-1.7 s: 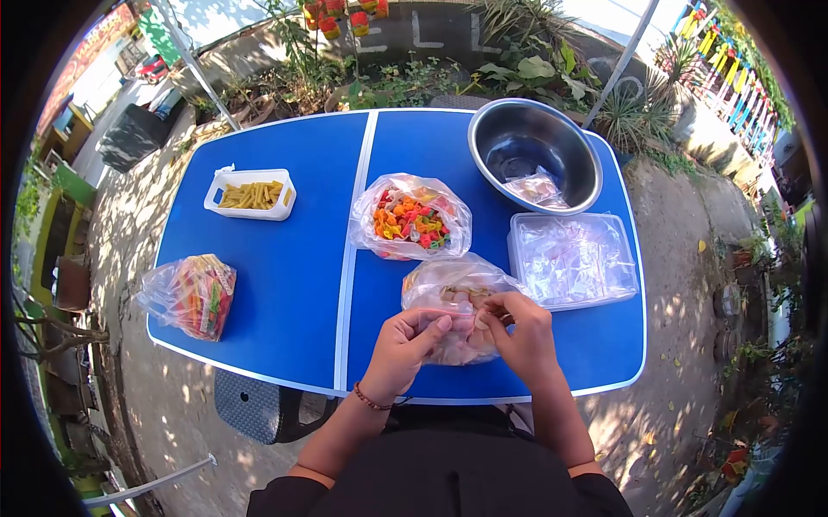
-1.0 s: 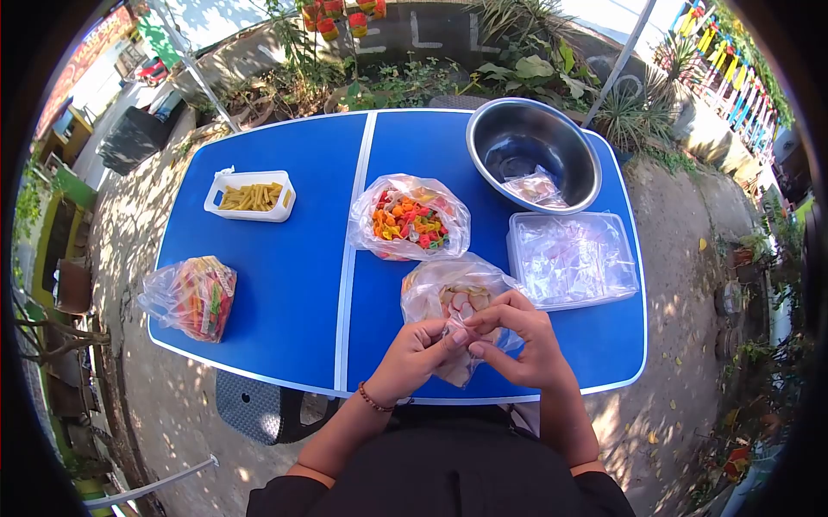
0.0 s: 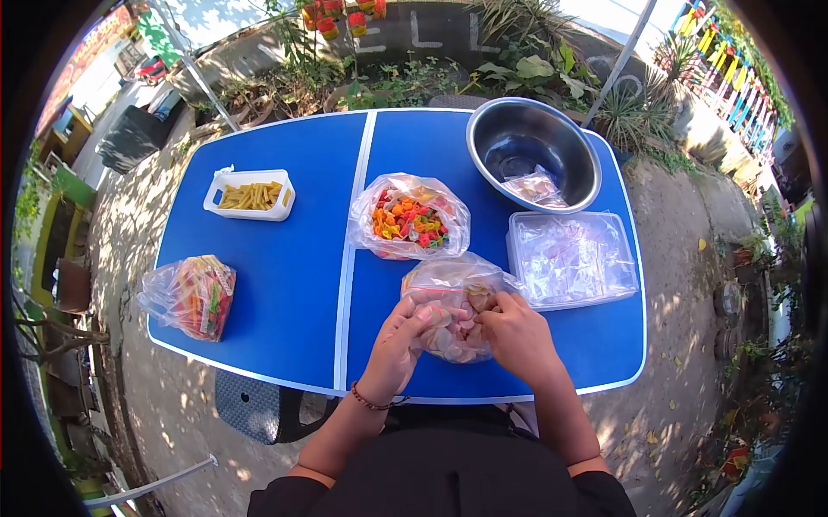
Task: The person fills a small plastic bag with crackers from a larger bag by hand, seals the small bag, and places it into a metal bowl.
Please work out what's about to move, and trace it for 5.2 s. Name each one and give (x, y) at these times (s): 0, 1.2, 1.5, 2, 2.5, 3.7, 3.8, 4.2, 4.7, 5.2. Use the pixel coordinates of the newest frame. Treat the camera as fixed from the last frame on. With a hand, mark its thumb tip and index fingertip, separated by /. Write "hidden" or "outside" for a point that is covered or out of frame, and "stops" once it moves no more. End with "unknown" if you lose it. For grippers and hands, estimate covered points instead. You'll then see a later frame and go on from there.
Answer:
small clear zip bag: (437, 317) (420, 309) (453, 333) (458, 350) (468, 340) (480, 337) (480, 338) (473, 345) stops
round orange cracker: hidden (472, 310) (484, 304) (470, 333) hidden hidden hidden hidden hidden hidden
left hand: (424, 310)/(442, 291) (408, 295)/(435, 288) (453, 333)/(455, 322) (465, 341)/(475, 343) (476, 364)/(481, 336) (461, 332)/(462, 319) (461, 333)/(460, 322) (463, 334)/(460, 332) (473, 342)/(466, 340) (471, 342)/(466, 341)
right hand: (492, 330)/(484, 323) (483, 311)/(482, 305) (494, 306)/(494, 299) (483, 344)/(479, 334) (495, 334)/(491, 324) (507, 328)/(507, 318) (505, 327)/(508, 321) (497, 339)/(499, 328) (488, 344)/(490, 335) (488, 345)/(490, 338)

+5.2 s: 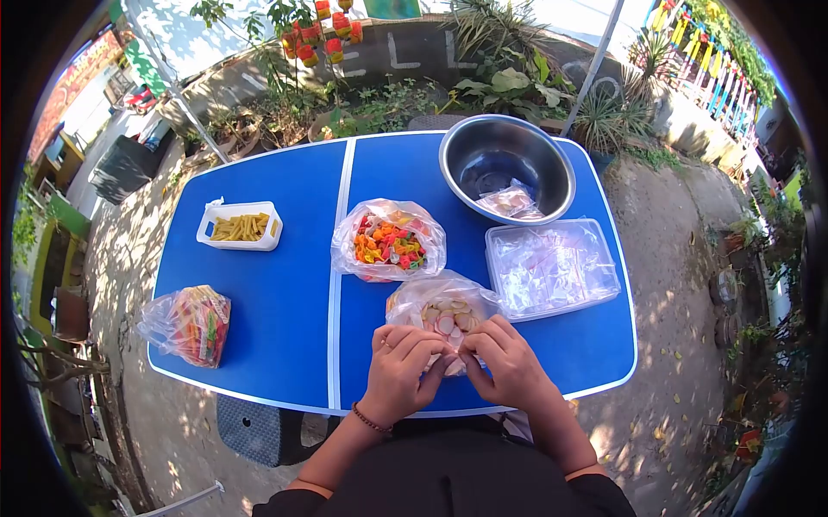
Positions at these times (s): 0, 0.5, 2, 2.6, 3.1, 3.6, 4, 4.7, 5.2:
small clear zip bag: (454, 361) (459, 356) (507, 202) stops
small clear zip bag: hidden hidden hidden (517, 293) (481, 341) (458, 364) (442, 362) (417, 363) (420, 359)
left hand: (451, 355)/(446, 355) (457, 354)/(449, 341) (483, 302)/(483, 281) (497, 332)/(498, 309) (473, 342)/(471, 327) (467, 362)/(469, 337) (442, 356)/(450, 336) (430, 351)/(425, 340) (431, 344)/(425, 334)
right hand: (467, 357)/(468, 350) (476, 345)/(474, 338) (528, 204)/(526, 199) (530, 290)/(526, 283) (506, 336)/(505, 329) (479, 357)/(475, 353) (466, 346)/(460, 338) (450, 334)/(447, 325) (459, 318)/(455, 308)

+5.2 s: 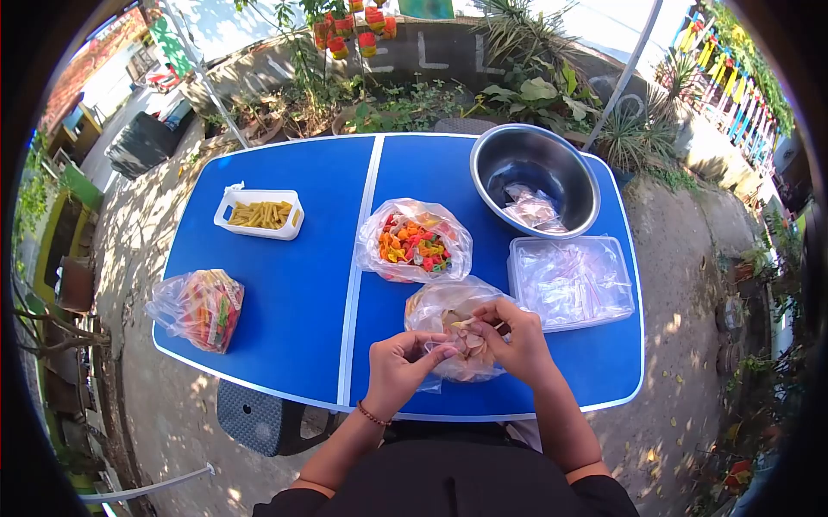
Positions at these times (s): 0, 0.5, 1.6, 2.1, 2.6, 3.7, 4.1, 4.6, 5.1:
small clear zip bag: (437, 363) (448, 371) (443, 356) (450, 360) (454, 363) (431, 341) (453, 357) (460, 361) (440, 346)
round pink cracker: (466, 322) (464, 344) hidden hidden hidden hidden hidden hidden hidden
round peach cracker: hidden hidden hidden (479, 327) (467, 344) hidden hidden hidden hidden
left hand: (451, 349)/(444, 338) (464, 357)/(464, 343) (439, 331)/(450, 323) (455, 348)/(457, 337) (463, 352)/(466, 343) (428, 330)/(434, 319) (458, 351)/(456, 340) (466, 357)/(465, 340) (447, 342)/(452, 331)
right hand: (479, 325)/(476, 315) (475, 344)/(477, 334) (480, 347)/(475, 338) (486, 328)/(488, 323) (478, 348)/(474, 345) (471, 343)/(472, 336) (485, 337)/(486, 327) (484, 347)/(471, 339) (485, 349)/(477, 334)

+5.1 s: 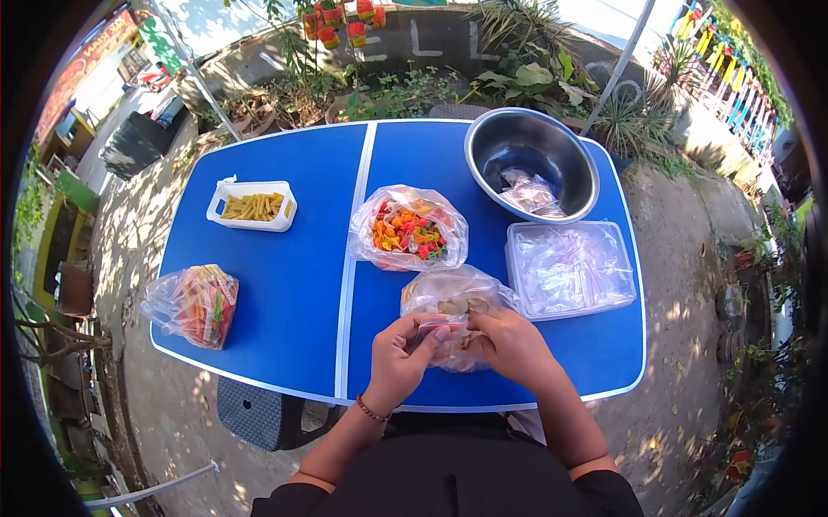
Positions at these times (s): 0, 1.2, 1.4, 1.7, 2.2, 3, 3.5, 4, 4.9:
small clear zip bag: (436, 336) (441, 338) (450, 345) (462, 350) (453, 353) (455, 348) (455, 347) (417, 316) (432, 323)
round pale cracker: hidden (475, 319) (475, 328) (480, 341) hidden hidden hidden hidden hidden
left hand: (443, 332)/(448, 320) (448, 334)/(451, 322) (458, 342)/(457, 327) (461, 353)/(461, 334) (463, 351)/(468, 337) (466, 352)/(464, 329) (459, 349)/(461, 323) (413, 313)/(420, 299) (422, 316)/(430, 302)
right hand: (484, 338)/(475, 323) (488, 322)/(487, 308) (489, 326)/(488, 314) (487, 331)/(483, 325) (485, 335)/(475, 329) (490, 322)/(490, 308) (473, 337)/(475, 320) (480, 322)/(473, 317) (475, 316)/(476, 315)

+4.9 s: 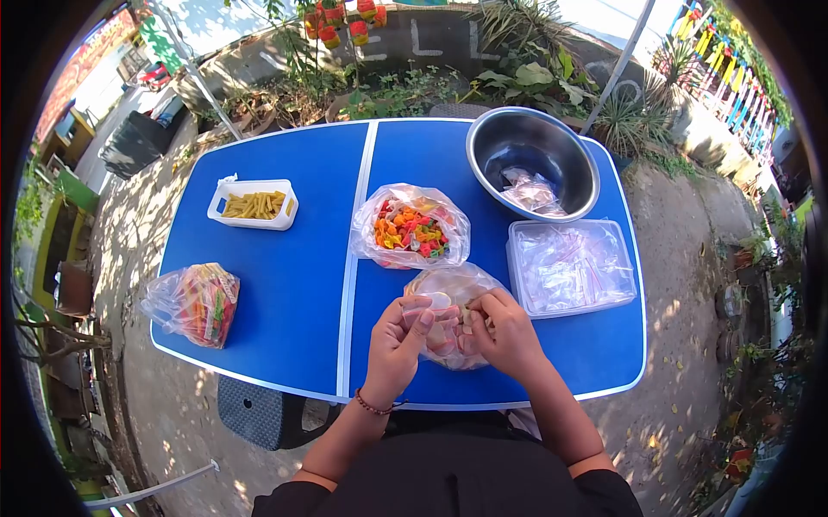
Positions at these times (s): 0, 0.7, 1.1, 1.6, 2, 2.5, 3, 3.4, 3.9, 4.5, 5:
small clear zip bag: (435, 321) (460, 348) (453, 343) (455, 352) (452, 351) (429, 323) (420, 326) (457, 343) (452, 355) (432, 329) (427, 316)
round pale cracker: (467, 314) (463, 337) (465, 320) hidden hidden hidden hidden hidden hidden hidden hidden
round yellowish cracker: hidden hidden hidden hidden hidden hidden (450, 309) (482, 316) hidden hidden hidden
left hand: (425, 314)/(432, 300) (464, 352)/(461, 331) (444, 325)/(460, 317) (449, 330)/(463, 321) (454, 343)/(467, 327) (406, 305)/(433, 299) (395, 305)/(419, 294) (458, 339)/(459, 320) (455, 335)/(468, 330) (436, 325)/(442, 301) (416, 313)/(435, 291)
right hand: (477, 314)/(478, 312) (477, 340)/(474, 330) (481, 337)/(471, 321) (475, 336)/(472, 322) (471, 352)/(467, 338) (461, 340)/(458, 331) (460, 324)/(459, 316) (496, 313)/(497, 306) (469, 350)/(468, 343) (482, 326)/(479, 311) (477, 343)/(473, 327)

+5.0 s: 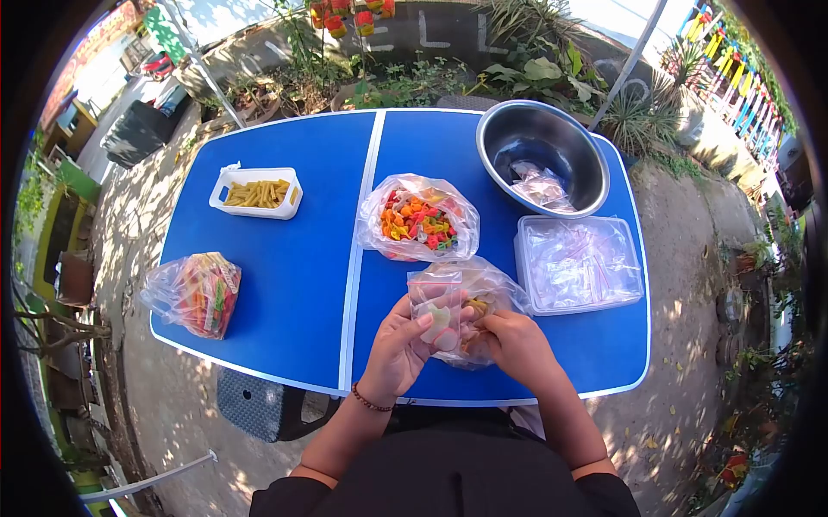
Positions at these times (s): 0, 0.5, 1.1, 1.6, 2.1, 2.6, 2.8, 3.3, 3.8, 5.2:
small clear zip bag: (435, 310) (443, 325) (463, 345) (461, 353) (468, 350) (457, 324) (456, 324) (454, 324) (457, 328) (467, 352)
round pink cracker: hidden (475, 307) (473, 333) (466, 332) hidden hidden hidden hidden hidden hidden
left hand: (424, 307)/(443, 284) (426, 303)/(453, 298) (472, 345)/(471, 336) (454, 322)/(480, 329) (472, 346)/(486, 327) (441, 309)/(467, 293) (457, 329)/(467, 295) (453, 328)/(464, 293) (443, 307)/(467, 299) (474, 338)/(484, 343)
right hand: (484, 338)/(480, 322) (489, 323)/(486, 301) (487, 334)/(487, 327) (486, 352)/(485, 340) (492, 349)/(487, 338) (485, 346)/(483, 326) (480, 345)/(478, 327) (497, 326)/(493, 317) (498, 324)/(494, 307) (490, 345)/(491, 334)

